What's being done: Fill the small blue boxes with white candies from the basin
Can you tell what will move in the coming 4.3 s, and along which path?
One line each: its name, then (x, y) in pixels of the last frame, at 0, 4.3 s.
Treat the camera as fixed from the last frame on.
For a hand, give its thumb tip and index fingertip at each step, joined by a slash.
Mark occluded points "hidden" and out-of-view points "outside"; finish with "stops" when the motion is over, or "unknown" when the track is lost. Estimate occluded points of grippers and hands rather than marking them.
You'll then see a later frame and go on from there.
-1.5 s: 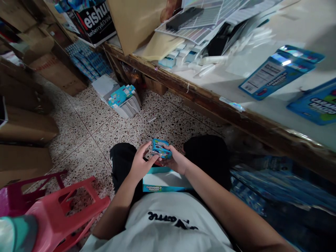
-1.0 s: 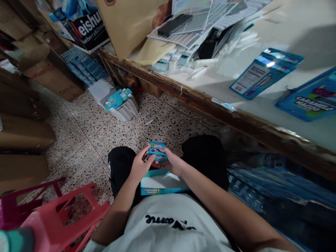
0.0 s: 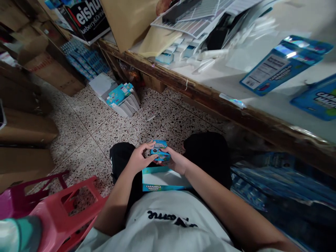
small blue candy box: (160, 151) (161, 117)
left hand: (156, 155)/(153, 152) (165, 119)/(157, 115)
right hand: (159, 150)/(155, 150) (174, 116)/(176, 118)

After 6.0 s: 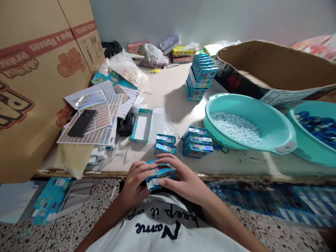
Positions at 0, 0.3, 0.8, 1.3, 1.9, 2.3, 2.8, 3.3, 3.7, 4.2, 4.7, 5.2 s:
small blue candy box: (160, 176) (155, 173) (152, 173) (150, 168) (167, 158) (163, 157) (165, 162) (171, 153) (160, 151) (155, 157) stops
small blue candy box: (166, 149) (166, 149) (166, 149) (166, 149) (166, 149) (166, 149) (164, 153) (170, 142) (161, 141) (154, 147) (158, 148) (157, 147)
small blue candy box: (166, 139) (166, 139) (166, 139) (166, 139) (166, 139) (166, 139) (164, 143) (172, 131) (161, 129) (157, 132) (158, 136) (157, 136)
blue cardboard display tray: (142, 126) (142, 126) (142, 126) (142, 126) (142, 126) (142, 126) (142, 135) (156, 146) (160, 153) (158, 150) (163, 148) (161, 145)
left hand: (154, 182)/(156, 173) (152, 181)/(153, 169) (146, 170)/(147, 170) (144, 179)/(145, 165) (162, 162)/(150, 139) (137, 144)/(142, 140) (134, 154)/(143, 151) (152, 165)/(157, 164) (156, 168)/(153, 155) (156, 165)/(150, 148) (155, 165)/(155, 154) (152, 163)/(154, 155)
right hand: (158, 180)/(156, 163) (149, 170)/(150, 166) (148, 170)/(146, 170) (146, 166)/(146, 164) (187, 161)/(179, 158) (167, 165)/(155, 139) (169, 166)/(154, 151) (174, 157)/(166, 135) (166, 155)/(155, 137) (161, 158)/(149, 140) stops

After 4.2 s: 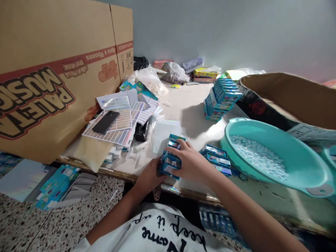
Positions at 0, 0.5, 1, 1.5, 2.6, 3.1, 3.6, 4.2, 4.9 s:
small blue candy box: (169, 168) (172, 170) (172, 168) (178, 173) stops
small blue candy box: (170, 157) (173, 160) (173, 158) (179, 163) stops
small blue candy box: (175, 143) (176, 148) (174, 147) (180, 154) stops
small blue candy box: (223, 171) (223, 171) (223, 171) (223, 171) (207, 167) (205, 168) (206, 168) (206, 174) (203, 177)
small blue candy box: (218, 161) (218, 161) (218, 161) (218, 161) (211, 158) (209, 159) (209, 158) (210, 166) (218, 183)
blue cardboard display tray: (170, 161) (175, 160) (174, 157) (176, 155) (173, 159) stops
left hand: (166, 176)/(162, 158) (164, 176)/(166, 165) (162, 174)/(165, 166) (176, 175)/(165, 142) (171, 180)/(168, 148) (172, 179)/(168, 148) (175, 181)/(171, 148) stops
right hand: (174, 170)/(164, 149) (175, 171)/(165, 149) (175, 171)/(164, 150) (186, 157)/(188, 141) (207, 171)/(206, 149) (211, 172)/(202, 164) (210, 171)/(209, 161) (207, 178)/(208, 163) (237, 183)/(206, 164)

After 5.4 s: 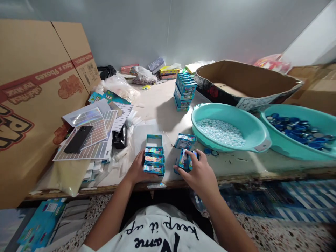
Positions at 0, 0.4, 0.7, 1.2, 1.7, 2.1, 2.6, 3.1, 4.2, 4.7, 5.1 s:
small blue candy box: (183, 160) (178, 165) (179, 166) (179, 166) (178, 167) (178, 167) (173, 138) (152, 140) (153, 142) stops
small blue candy box: (193, 158) (190, 162) (194, 163) (188, 156) (182, 156) (181, 158) (179, 129) (153, 135) stops
small blue candy box: (185, 141) (185, 141) (185, 141) (185, 141) (185, 141) (185, 141) (185, 141) (185, 141) (185, 141) (183, 140) (171, 122)
right hand: (177, 164)/(184, 151) (187, 170)/(175, 159) (193, 171)/(184, 152) (195, 162)/(186, 150) (188, 162)/(184, 151) (181, 176)/(180, 148) (177, 142)/(176, 121) (158, 144)/(151, 132) (158, 139)/(157, 130) (182, 141)/(178, 128) (172, 126)/(168, 114)

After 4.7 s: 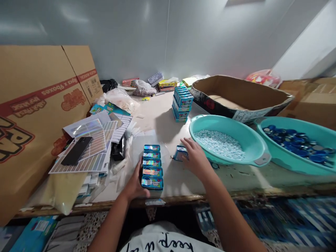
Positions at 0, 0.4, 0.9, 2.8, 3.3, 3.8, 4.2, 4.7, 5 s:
small blue candy box: (152, 182) (152, 182) (152, 182) (152, 182) (189, 198) (207, 213) (203, 211) (223, 214) (229, 200)
small blue candy box: (152, 172) (152, 172) (152, 172) (152, 172) (186, 183) (202, 196) (199, 195) (212, 197) (218, 187)
small blue candy box: (152, 163) (152, 163) (152, 163) (152, 163) (183, 170) (199, 183) (197, 182) (205, 184) (208, 176)
small blue candy box: (152, 155) (152, 155) (152, 155) (152, 155) (180, 159) (196, 173) (194, 172) (199, 173) (200, 167)
small blue candy box: (152, 148) (153, 148) (153, 150) (151, 150) (179, 150) (193, 163) (193, 162) (193, 164) (193, 159)
small blue candy box: (181, 153) (169, 135) (158, 134) (151, 144) (177, 141) (192, 156) (191, 155) (189, 156) (188, 152)
blue cardboard display tray: (152, 169) (153, 168) (153, 168) (151, 167) (183, 172) (199, 188) (196, 186) (205, 189) (207, 182)
clear plastic bag: (144, 142) (144, 142) (144, 142) (144, 142) (144, 142) (144, 142) (148, 149) (149, 152) (150, 154)
left hand: (147, 192)/(142, 157) (146, 147)/(147, 145) (144, 150)/(145, 151) (137, 155)/(144, 156) (167, 168)/(168, 158) (175, 172)/(176, 167) (146, 155)/(147, 152) (145, 152)/(147, 150) (144, 148)/(144, 145)
right hand: (180, 153)/(176, 140) (169, 138)/(166, 126) (158, 134)/(156, 126) (164, 154)/(158, 152) unknown

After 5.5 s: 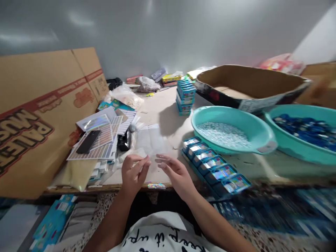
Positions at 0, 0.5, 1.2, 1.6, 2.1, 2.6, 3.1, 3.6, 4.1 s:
clear plastic bag: (149, 155) (33, 223) outside outside outside outside outside outside outside
left hand: (146, 161)/(149, 156) (6, 248)/(23, 233) outside outside outside outside outside outside/(101, 249) outside/(89, 246)
right hand: (161, 163)/(158, 158) (79, 199)/(77, 207) outside/(69, 248) outside/(72, 251) (106, 233)/(111, 215) (112, 237)/(107, 233) (117, 233)/(131, 225) (113, 245)/(107, 250) outside

